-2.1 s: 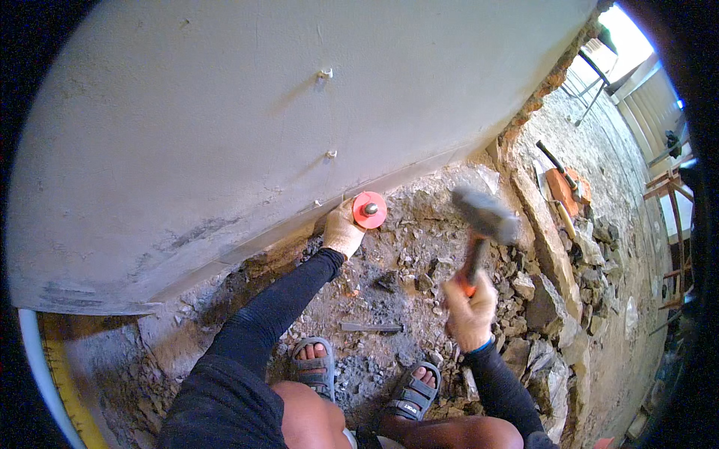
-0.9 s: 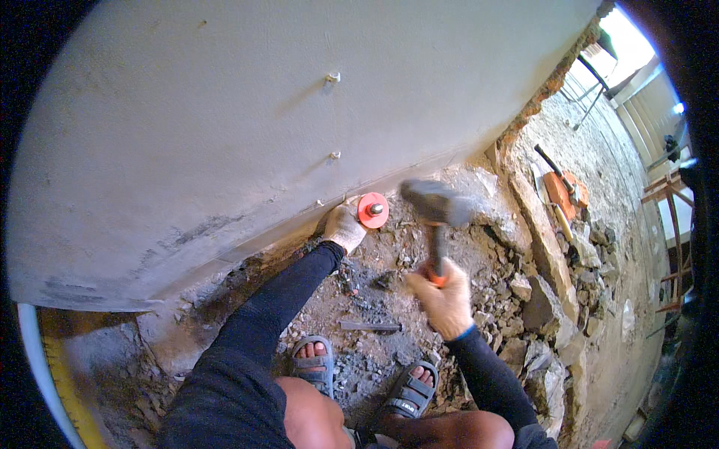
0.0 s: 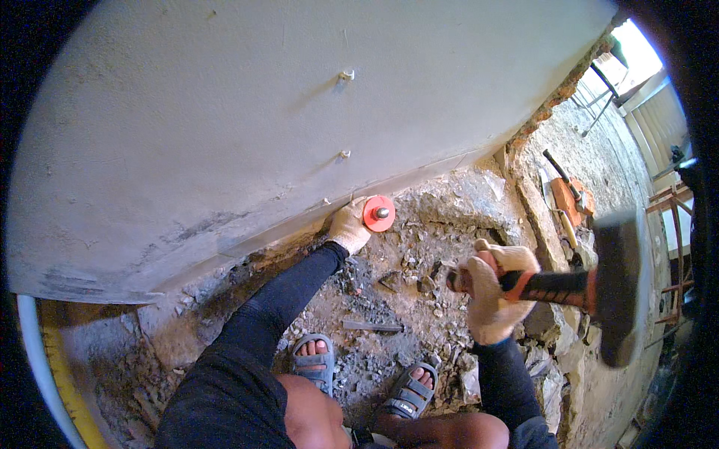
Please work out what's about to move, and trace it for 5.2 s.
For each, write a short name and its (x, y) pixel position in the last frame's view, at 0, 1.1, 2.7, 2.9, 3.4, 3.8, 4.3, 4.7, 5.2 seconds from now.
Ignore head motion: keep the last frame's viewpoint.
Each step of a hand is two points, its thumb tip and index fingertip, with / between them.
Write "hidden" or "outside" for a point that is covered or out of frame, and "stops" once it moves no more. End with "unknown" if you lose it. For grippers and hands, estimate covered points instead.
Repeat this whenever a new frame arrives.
chisel with red hand guard: (377, 213) (376, 214) (395, 268) (375, 272) (373, 258) (369, 257) (357, 241) (330, 228) (331, 235)
small sledgehammer with orange and black handle: (565, 288) (484, 231) (453, 289) (439, 294) (429, 298) (420, 304) (385, 293) (346, 283) (355, 287)
left hand: (376, 217)/(375, 199) (376, 218)/(373, 201) (398, 271)/(402, 256) (378, 268)/(384, 252) (372, 257)/(380, 240) (369, 256)/(378, 240) (358, 241)/(360, 226) (337, 242)/(338, 230) (339, 243)/(336, 235)
right hand: (472, 261)/(482, 259) (438, 267)/(449, 270) (424, 322)/(433, 326) (412, 331)/(421, 334) (405, 337)/(412, 339) (405, 337)/(415, 336) (400, 306)/(409, 300) (376, 304)/(381, 299) (380, 308)/(383, 302)

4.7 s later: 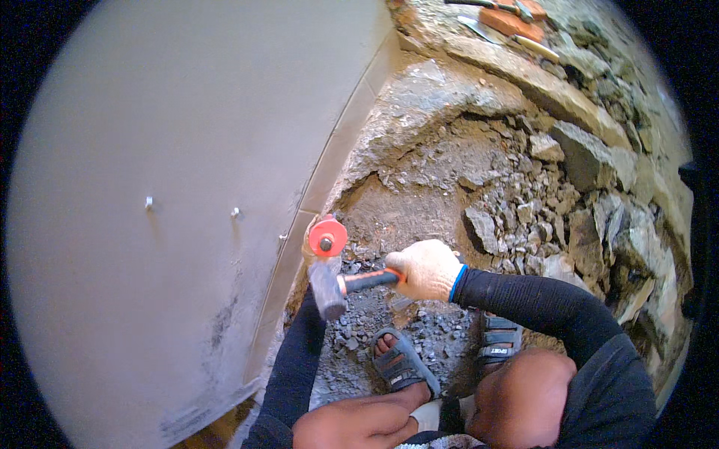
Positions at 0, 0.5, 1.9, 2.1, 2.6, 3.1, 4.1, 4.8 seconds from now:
chisel with red hand guard: (327, 238) (333, 243) (347, 250) (390, 274) (328, 178) (329, 176) (323, 174) (343, 163)
small sledgehammer with orange and black handle: (357, 283) (368, 280) (395, 255) (435, 245) (447, 246) (442, 247) (442, 248) (447, 102)
left hand: (342, 243)/(335, 234) (344, 243)/(337, 239) (348, 243)/(345, 233) (386, 264)/(383, 247) (344, 184)/(323, 171) (350, 183)/(340, 171) (334, 179)/(317, 166) (350, 171)/(335, 159)
right hand: (398, 280)/(401, 271) (405, 280)/(405, 271) (415, 284)/(426, 279) (437, 278)/(448, 286) (444, 267)/(457, 277) (438, 272)/(448, 284) (436, 274)/(446, 284) (401, 189)/(423, 179)

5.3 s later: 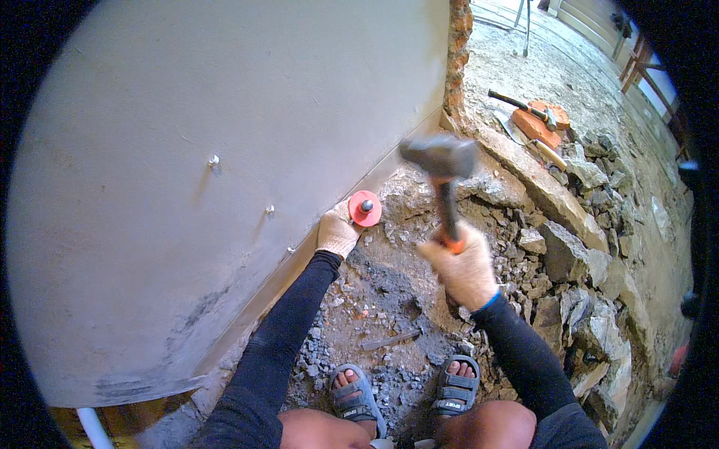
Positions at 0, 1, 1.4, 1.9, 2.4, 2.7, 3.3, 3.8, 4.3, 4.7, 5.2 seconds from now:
chisel with red hand guard: (364, 209) (362, 212) (366, 213) (366, 213) (365, 214) (366, 214) (367, 213) (365, 214) (365, 215) (365, 216) (393, 307)
small sledgehammer with orange and black handle: (445, 191) (398, 229) (562, 195) (450, 197) (417, 225) (553, 227) (548, 193) (482, 161) (426, 214) (401, 227) (438, 294)
left hand: (367, 216)/(358, 198) (371, 218)/(361, 202) (369, 221)/(361, 203) (370, 219)/(360, 204) (369, 219)/(362, 205) (368, 222)/(360, 205) (369, 221)/(360, 204) (369, 220)/(359, 207) (372, 220)/(360, 205) (373, 224)/(364, 208) (394, 302)/(396, 288)
right hand: (423, 248)/(438, 250) (396, 268)/(412, 267) (452, 214)/(460, 212) (420, 252)/(431, 251) (406, 267)/(420, 267) (433, 222)/(446, 224) (436, 212)/(447, 217) (430, 225)/(445, 229) (413, 264)/(428, 267) (399, 259)/(411, 259) (427, 325)/(436, 329)

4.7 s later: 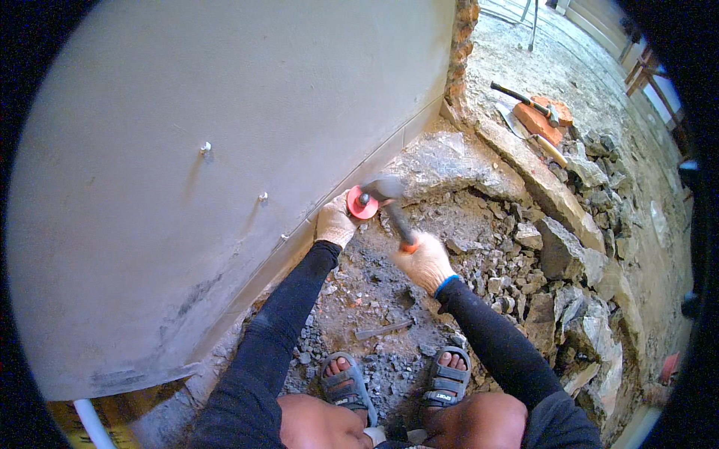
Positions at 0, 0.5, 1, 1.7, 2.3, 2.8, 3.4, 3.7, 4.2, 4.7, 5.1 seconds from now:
chisel with red hand guard: (361, 203) (386, 296) (413, 277) (343, 189) (341, 183) (354, 182) (355, 187) (354, 190) (364, 191) (367, 191) (371, 187)
small sledgehammer with orange and black handle: (397, 217) (432, 285) (436, 295) (428, 291) (425, 289) (418, 197) (466, 155) (392, 217) (431, 191) (582, 196) (416, 190)
left hand: (369, 212)/(360, 196) (388, 292)/(390, 277) (416, 278)/(413, 257) (351, 197)/(342, 181) (352, 193)/(339, 176) (358, 193)/(350, 176) (360, 193)/(352, 178) (363, 197)/(353, 178) (366, 198)/(358, 182) stops
right hand: (394, 248)/(406, 249) (420, 316)/(429, 320) (423, 320)/(430, 325) (414, 321)/(422, 330) (414, 318)/(421, 326) (395, 230)/(406, 227) (405, 205)/(425, 206) (398, 255)/(411, 254) (411, 219)/(421, 220) (434, 187)/(448, 191) (403, 249)/(416, 248)

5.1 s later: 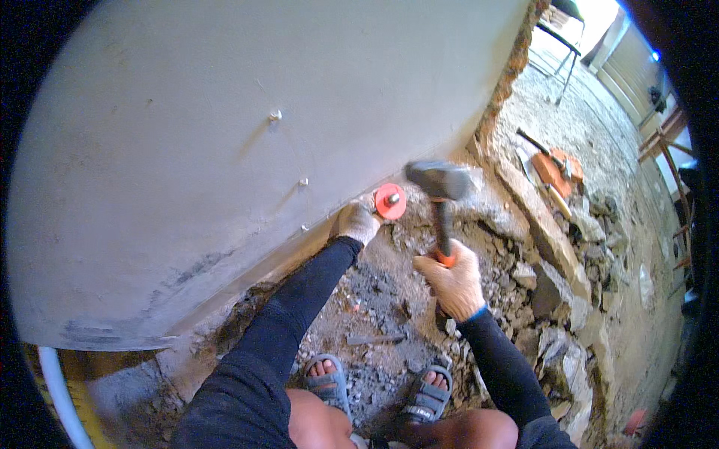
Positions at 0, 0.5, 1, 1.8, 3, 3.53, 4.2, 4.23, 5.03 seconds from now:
chisel with red hand guard: (390, 201) (387, 201) (389, 201) (384, 203) (407, 241) (376, 219) (378, 185) stops
small sledgehammer with orange and black handle: (442, 211) (425, 224) (517, 224) (428, 229) (439, 282) (440, 284) (440, 283) (439, 282) (432, 282)
left hand: (386, 211)/(381, 196) (387, 210)/(383, 194) (387, 211)/(381, 196) (385, 212)/(377, 198) (400, 236)/(401, 228) (393, 224)/(382, 213) (384, 201)/(381, 187) stops
right hand: (419, 263)/(431, 264) (413, 262)/(425, 264) (445, 224)/(457, 228) (410, 267)/(420, 273) (426, 305)/(431, 313) (427, 305)/(432, 313) (427, 305)/(430, 316) (427, 304)/(430, 315) (419, 308)/(425, 318)

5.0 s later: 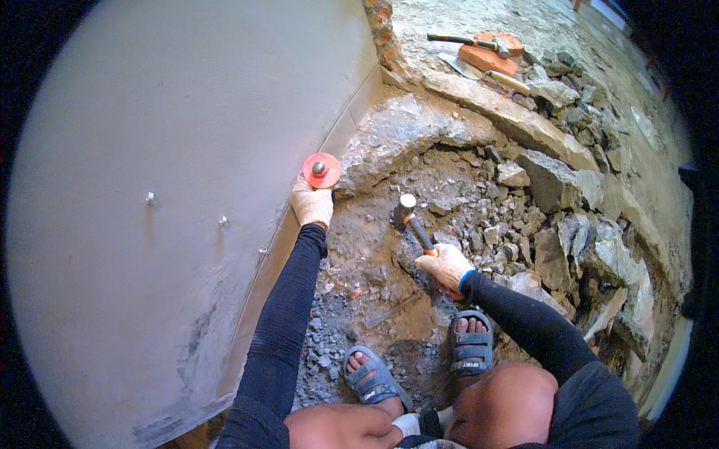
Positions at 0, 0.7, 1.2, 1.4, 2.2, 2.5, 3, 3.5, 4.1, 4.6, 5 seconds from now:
chisel with red hand guard: (321, 171) (328, 170) (337, 165) (336, 167) (338, 165) (338, 167) stops
small sledgehammer with orange and black handle: (418, 230) (359, 177) (562, 69) (361, 165) (377, 142) (524, 54) (451, 73) (388, 148) (384, 160) (359, 180) (522, 44)
left hand: (326, 178)/(318, 167) (332, 176)/(323, 166) (338, 169)/(328, 164) (338, 171)/(329, 166) (337, 169)/(328, 162) (341, 170)/(331, 164) stops
right hand: (418, 263)/(430, 269) (375, 211)/(388, 206) (382, 86)/(393, 85) (378, 211)/(386, 205) (384, 198)/(396, 196) (387, 119)/(398, 115) (399, 154)/(413, 153) (392, 202)/(403, 201) (389, 211)/(402, 209) (382, 205)/(392, 201) (408, 117)/(423, 118)

